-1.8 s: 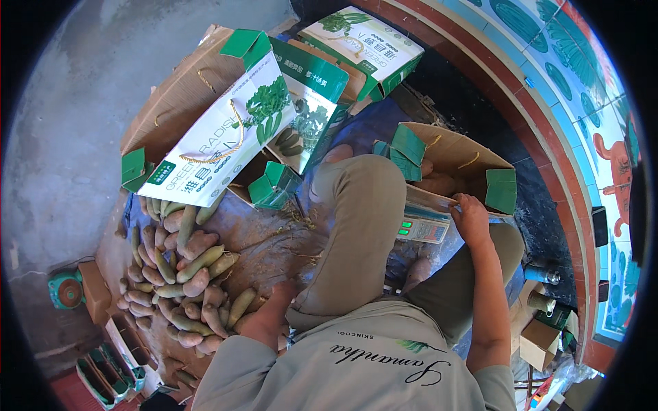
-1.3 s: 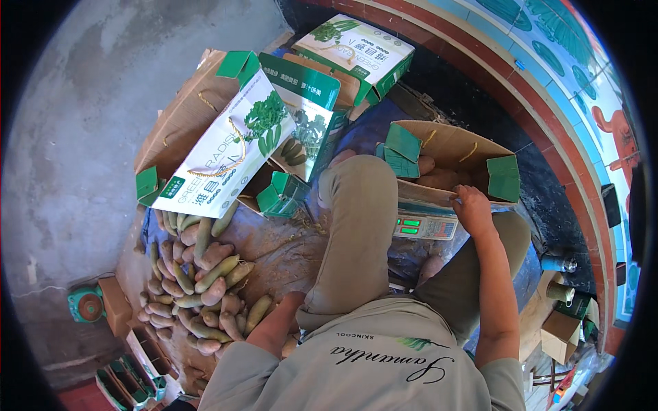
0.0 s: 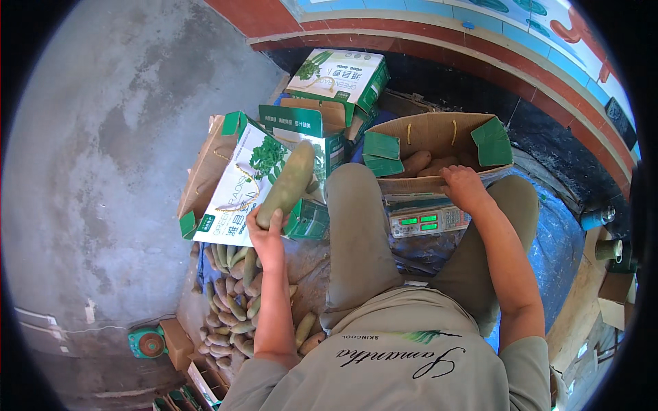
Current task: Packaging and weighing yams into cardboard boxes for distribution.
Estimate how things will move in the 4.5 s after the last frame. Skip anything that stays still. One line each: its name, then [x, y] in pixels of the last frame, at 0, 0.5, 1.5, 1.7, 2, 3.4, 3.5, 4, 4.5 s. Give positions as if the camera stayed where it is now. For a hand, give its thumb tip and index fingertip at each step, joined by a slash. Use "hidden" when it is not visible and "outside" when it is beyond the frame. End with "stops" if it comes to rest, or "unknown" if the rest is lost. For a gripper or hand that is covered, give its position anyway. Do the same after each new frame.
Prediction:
thick green yam: [286, 185] [415, 132] [445, 149] stops
left hand: [281, 212]/[267, 208] [396, 146]/[382, 127] [318, 313]/[313, 308] [323, 342]/[317, 335] unknown
right hand: [447, 191]/[447, 178] [447, 189]/[448, 177] [450, 184]/[450, 171] [455, 183]/[455, 171] [456, 181]/[456, 171] unknown

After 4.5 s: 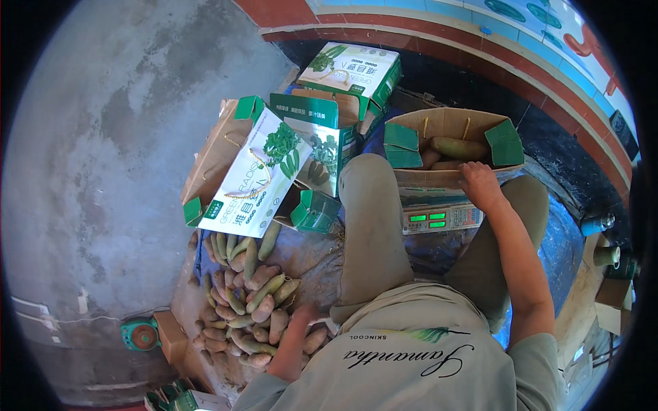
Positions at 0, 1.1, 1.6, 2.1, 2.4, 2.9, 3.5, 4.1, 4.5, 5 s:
long green yam: hidden [292, 193] [316, 145] [413, 145] [457, 149] stops
left hand: [328, 316]/[315, 311] [298, 222]/[281, 220] [319, 179]/[302, 173] [415, 161]/[405, 136] [426, 155]/[425, 133] [369, 139]/[369, 129] [298, 202]/[298, 196] [315, 300]/[312, 301] [329, 336]/[326, 332] [345, 334]/[331, 322]
right hand: [464, 184]/[466, 172] [472, 171]/[473, 165] [479, 167]/[482, 166] [481, 166]/[483, 167] [482, 166]/[484, 166] [478, 165]/[481, 166] [475, 167]/[477, 167] [475, 166]/[477, 166] [482, 166]/[483, 165] [484, 162]/[486, 160]

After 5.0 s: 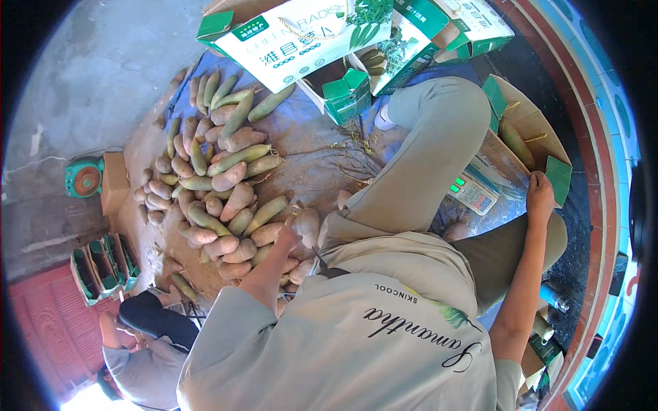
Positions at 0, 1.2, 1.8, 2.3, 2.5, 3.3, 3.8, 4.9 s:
long brown yam: hidden hidden hidden hidden hidden [369, 61] [508, 152] [508, 152]
stubby brown yam: [306, 226] [301, 214] stops
left hand: [302, 238]/[292, 218] [328, 234]/[336, 215] [340, 227]/[340, 217] [328, 233]/[329, 227] [317, 224]/[319, 217] [384, 72]/[369, 49] [520, 122]/[525, 104] [324, 146]/[322, 149]

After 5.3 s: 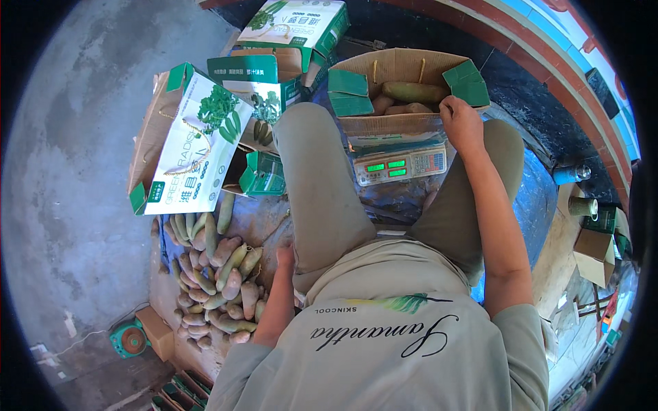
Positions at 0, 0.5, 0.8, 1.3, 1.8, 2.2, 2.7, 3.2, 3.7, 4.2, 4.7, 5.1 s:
left hand: [294, 241]/[295, 241] [304, 258]/[303, 254] [308, 260]/[307, 253] [322, 254]/[320, 245] [342, 250]/[339, 238] [351, 250]/[351, 243] [343, 259]/[339, 257] [343, 275]/[339, 271] [345, 264]/[341, 261] [347, 261]/[343, 259] [343, 257]/[339, 255] [302, 229]/[294, 227]

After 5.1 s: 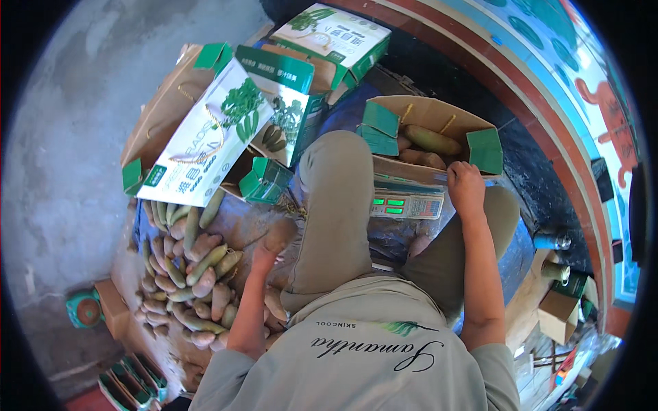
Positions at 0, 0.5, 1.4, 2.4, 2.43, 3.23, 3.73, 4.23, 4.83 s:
open cardboard box with green flaps: [430, 142] [430, 142] [430, 142] [423, 132] [422, 131] [502, 228] [511, 282] [521, 283] [513, 287]
long green yam: [432, 141] [432, 141] [432, 141] [445, 139] [444, 139] [527, 242] [547, 299] stops
long brown yam: [423, 158] [423, 158] [423, 158] [432, 157] [430, 156] [497, 239] [519, 277] [519, 277] hidden
round brown yam: [280, 234] [321, 121] [407, 146] [399, 142] [397, 142] [504, 206] [546, 275] stops
left hand: [287, 246]/[278, 241] [325, 159]/[302, 112] [373, 120]/[371, 98] [378, 165]/[378, 162] [377, 165]/[377, 163] [476, 184]/[477, 179] [441, 156]/[445, 148] [421, 145]/[423, 135] [411, 150]/[411, 142]
right hand: [455, 170]/[456, 172] [447, 173]/[450, 171] [445, 171]/[447, 168] [455, 115]/[456, 111] [454, 115]/[455, 112] [520, 262]/[521, 264] [505, 322]/[502, 327] [468, 268]/[470, 262] [467, 299]/[470, 295]

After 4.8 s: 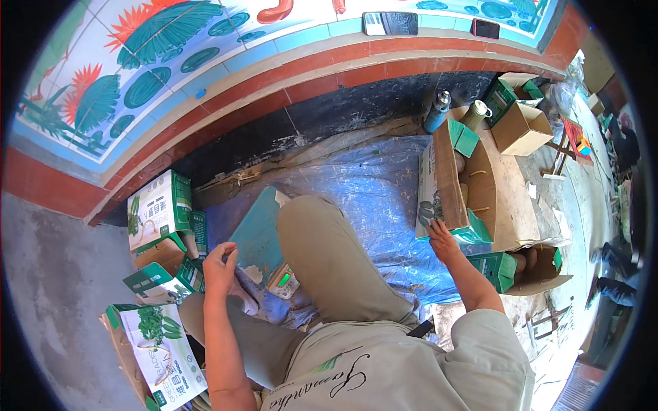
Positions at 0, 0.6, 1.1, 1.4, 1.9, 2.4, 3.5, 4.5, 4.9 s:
left hand: [237, 253]/[234, 246] [241, 256]/[239, 248] [246, 255]/[243, 247] [243, 259]/[240, 250] [244, 260]/[241, 251] [243, 261]/[240, 253] [186, 397]/[147, 356] unknown
right hand: [435, 243]/[435, 237] [447, 238]/[445, 232] [451, 234]/[450, 229] [433, 240]/[434, 239] [436, 240]/[443, 238] [441, 232]/[447, 233] [500, 236]/[502, 230] [519, 233]/[534, 225] [500, 201]/[510, 188]

